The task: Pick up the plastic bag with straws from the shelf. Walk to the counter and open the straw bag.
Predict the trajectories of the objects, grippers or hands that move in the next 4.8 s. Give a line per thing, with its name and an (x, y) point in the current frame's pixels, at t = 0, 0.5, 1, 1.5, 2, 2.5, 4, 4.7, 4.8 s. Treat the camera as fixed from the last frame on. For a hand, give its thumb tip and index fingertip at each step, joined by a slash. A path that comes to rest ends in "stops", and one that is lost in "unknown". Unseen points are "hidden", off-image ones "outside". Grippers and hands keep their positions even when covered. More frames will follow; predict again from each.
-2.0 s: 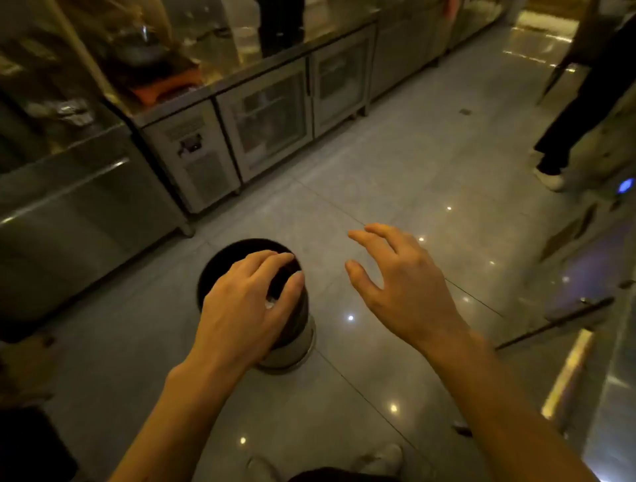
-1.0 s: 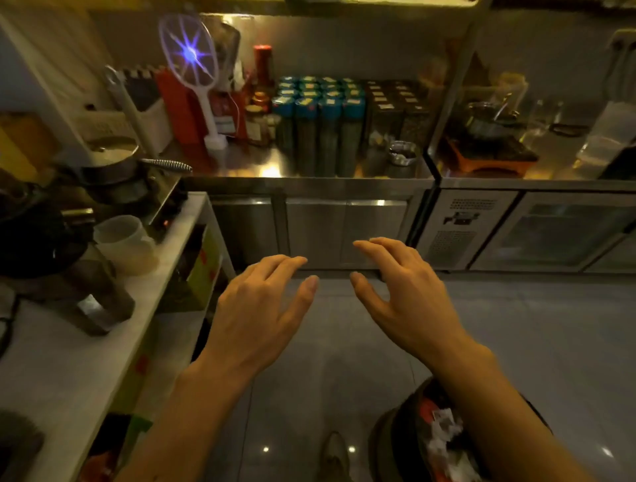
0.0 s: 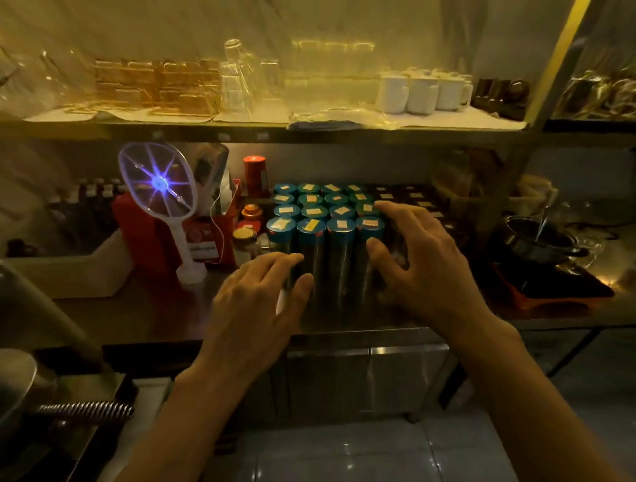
clear plastic zip bag: (343, 119) (343, 119) (343, 119) (341, 115) (333, 107) (309, 135) outside outside hidden
bunch of black straws: (326, 124) (326, 124) (326, 124) (331, 123) (311, 115) (304, 154) outside outside hidden
left hand: (307, 278)/(300, 255) (312, 194)/(306, 179) (334, 144)/(331, 106) (313, 132)/(320, 107) (287, 121)/(289, 100) (274, 163)/(281, 145) outside outside outside
right hand: (370, 242)/(378, 200) (343, 176)/(344, 153) (363, 139)/(365, 110) (366, 120)/(359, 116) (361, 103)/(370, 87) (339, 128)/(353, 111) outside unknown

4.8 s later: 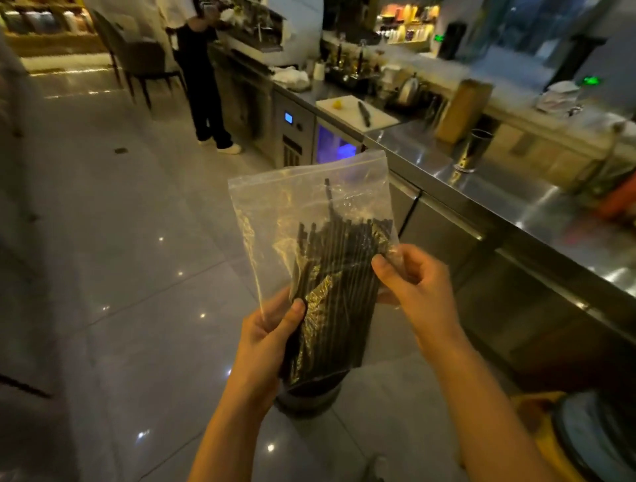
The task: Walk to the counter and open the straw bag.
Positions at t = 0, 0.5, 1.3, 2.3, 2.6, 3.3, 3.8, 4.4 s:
clear plastic zip bag: (320, 263) (497, 237) (563, 191) (560, 133) (570, 125) (552, 103) (566, 104) (572, 107)
bunch of black straws: (334, 298) (504, 268) (561, 215) (557, 149) (568, 140) (544, 116) (556, 118) (558, 116)
left hand: (303, 307)/(312, 286) (477, 275)/(479, 257) (539, 216)/(534, 210) (545, 152)/(540, 148) (554, 144)/(552, 141) (538, 116)/(537, 119) (553, 114)/(551, 117) (556, 117)/(552, 118)
right hand: (377, 261)/(374, 263) (549, 245)/(541, 248) (600, 200)/(600, 203) (588, 138)/(584, 138) (597, 131)/(597, 125) (571, 106)/(574, 102) (587, 109)/(589, 107) (598, 99)/(610, 93)

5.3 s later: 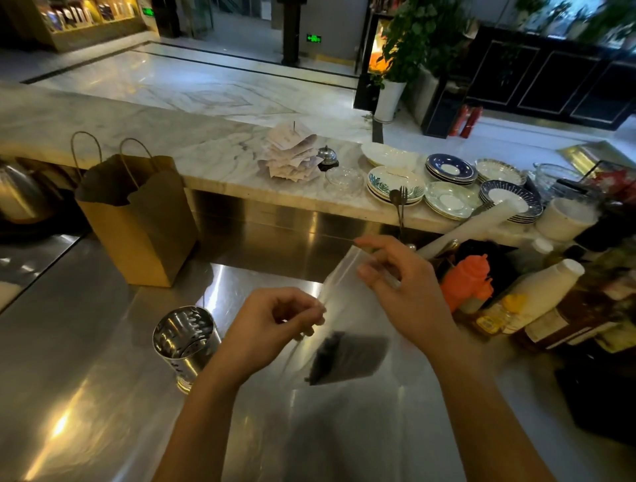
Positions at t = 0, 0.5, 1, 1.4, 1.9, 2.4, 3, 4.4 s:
clear plastic zip bag: (343, 323) (328, 321) (328, 337) (331, 340) (333, 335) (339, 323) (346, 322) (315, 324)
bunch of black straws: (345, 358) (340, 363) (336, 367) (337, 371) (338, 377) (339, 366) (341, 364) (303, 351)
left hand: (320, 312)/(325, 310) (335, 318)/(336, 318) (338, 324)/(337, 324) (340, 325)/(345, 321) (337, 318)/(340, 307) (343, 308)/(332, 302) (355, 308)/(342, 294) (295, 291)/(300, 289)
right hand: (361, 266)/(357, 240) (343, 284)/(345, 292) (346, 295)/(341, 295) (347, 302)/(341, 295) (353, 301)/(347, 293) (354, 307)/(352, 293) (360, 304)/(356, 289) (371, 299)/(362, 295)

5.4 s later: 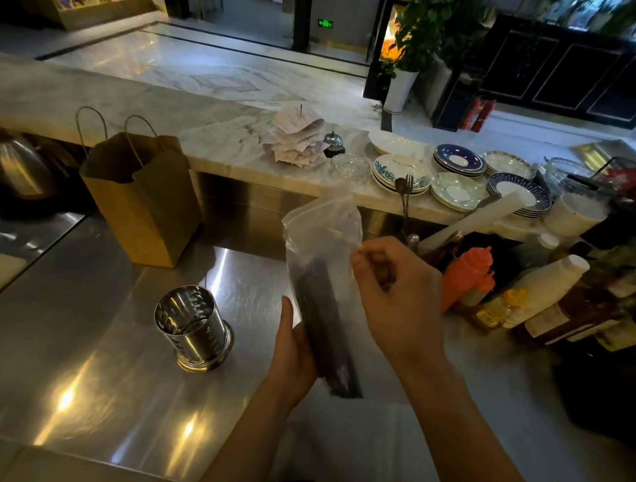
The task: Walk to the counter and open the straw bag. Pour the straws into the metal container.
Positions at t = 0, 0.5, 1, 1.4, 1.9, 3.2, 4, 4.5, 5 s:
clear plastic zip bag: (333, 293) (326, 295) (279, 272) (284, 278) (282, 285) (249, 288) (236, 283) (225, 276) (217, 275)
bunch of black straws: (326, 328) (317, 337) (281, 322) (281, 329) (289, 332) (271, 323) (263, 319) (255, 316) (245, 315)
left hand: (292, 298)/(329, 311) (329, 322)/(324, 308) (270, 305)/(277, 286) (259, 300)/(271, 289) (233, 315)/(244, 304) (229, 322)/(249, 305) (224, 318)/(244, 300) (213, 312)/(235, 294) (209, 315)/(230, 297)
right hand: (356, 253)/(353, 249) (362, 268)/(355, 256) (366, 325)/(362, 300) (328, 337)/(325, 328) (334, 321)/(328, 313) (283, 334)/(286, 306) (273, 324)/(274, 298) (263, 316)/(261, 289) (255, 314)/(252, 285)

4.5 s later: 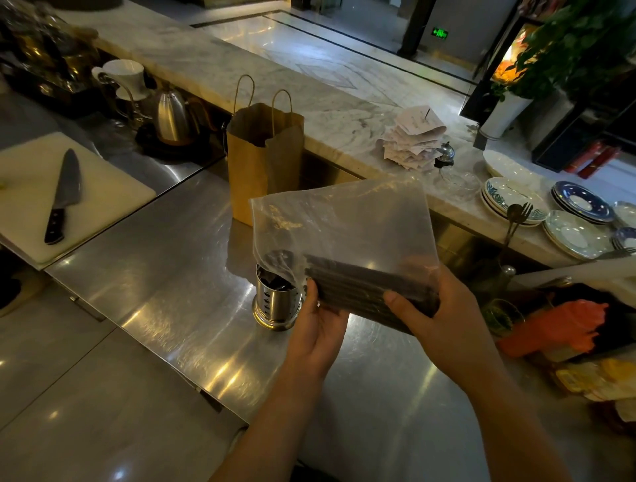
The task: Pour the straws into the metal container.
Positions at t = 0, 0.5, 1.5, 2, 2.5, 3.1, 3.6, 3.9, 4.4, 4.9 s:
clear plastic zip bag: (348, 248) (342, 246) (339, 244) (341, 244) (337, 240) (337, 237) (335, 232) (334, 230) (334, 227) (339, 224)
bunch of black straws: (366, 293) (357, 289) (351, 288) (351, 290) (347, 285) (349, 284) (348, 284) (347, 287) (347, 284) (349, 281)
right hand: (387, 293)/(400, 268) (381, 290)/(386, 263) (381, 284)/(386, 261) (381, 281)/(386, 263) (376, 287)/(386, 267) (379, 279)/(385, 256) (376, 272)/(383, 252) (374, 271)/(380, 248) (376, 266)/(382, 248) (384, 260)/(389, 241)

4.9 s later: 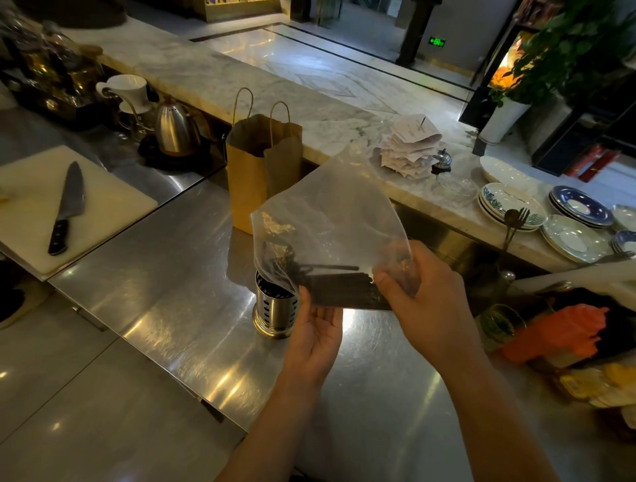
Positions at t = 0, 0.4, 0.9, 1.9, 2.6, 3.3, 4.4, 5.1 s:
clear plastic zip bag: (335, 232) (330, 232) (322, 226) (294, 206) (301, 198) (305, 181) (312, 175) (306, 165)
bunch of black straws: (346, 288) (341, 284) (341, 281) (329, 260) (336, 253) (342, 245) (350, 238) (344, 229)
left hand: (317, 284)/(328, 278) (319, 292)/(323, 278) (311, 285)/(321, 273) (275, 290)/(258, 281) (296, 284)/(282, 271) (297, 268)/(294, 265) (301, 260)/(291, 242) (286, 276)/(288, 261)
right hand: (379, 267)/(384, 249) (370, 264)/(377, 242) (366, 253)/(371, 239) (344, 207)/(341, 188) (351, 196)/(347, 172) (356, 187)/(353, 163) (363, 178)/(359, 155) (358, 169)/(354, 148)

